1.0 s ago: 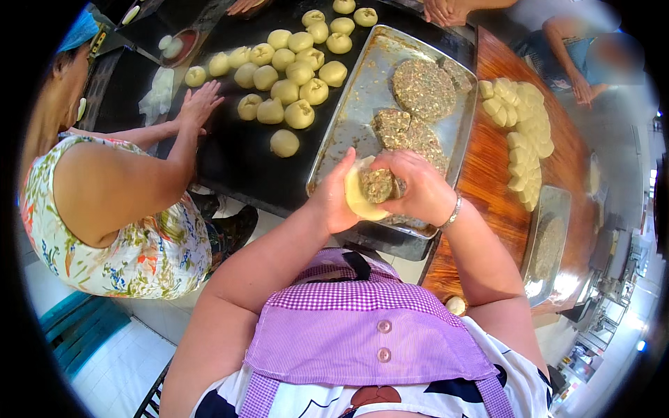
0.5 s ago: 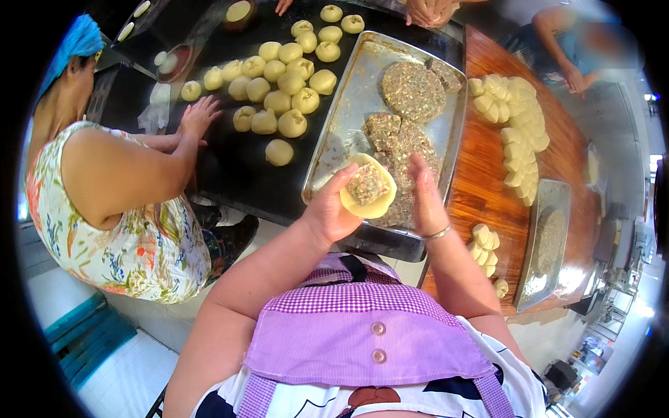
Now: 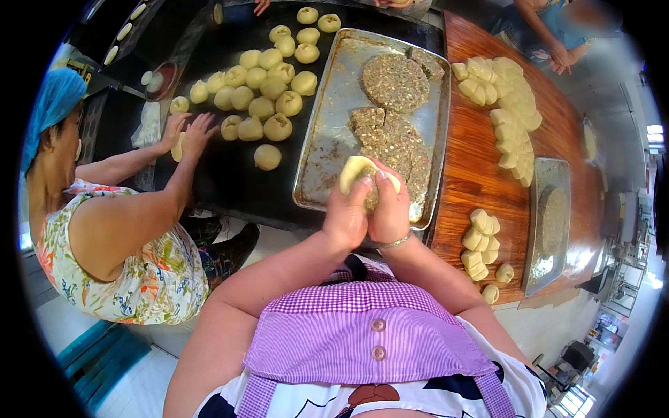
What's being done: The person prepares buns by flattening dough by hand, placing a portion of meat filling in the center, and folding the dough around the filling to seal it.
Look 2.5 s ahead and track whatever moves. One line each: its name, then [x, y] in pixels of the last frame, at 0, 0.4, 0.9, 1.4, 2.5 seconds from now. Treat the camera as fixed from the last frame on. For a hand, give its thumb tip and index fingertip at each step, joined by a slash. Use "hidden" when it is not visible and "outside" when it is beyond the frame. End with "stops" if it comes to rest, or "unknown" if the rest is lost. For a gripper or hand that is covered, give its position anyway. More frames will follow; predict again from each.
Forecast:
flattened yellow dough wrapper: [365, 178] [366, 176] [369, 173] [376, 171] [380, 172]
portion of meat filling: [369, 190] [372, 185] [374, 177] hidden hidden
left hand: [366, 178]/[368, 164] [366, 171]/[365, 155] [365, 165]/[367, 147] [378, 166]/[376, 149] [370, 171]/[375, 152]
right hand: [381, 172]/[371, 160] [389, 162]/[369, 153] [401, 163]/[383, 149] [398, 166]/[385, 159] [381, 173]/[381, 162]

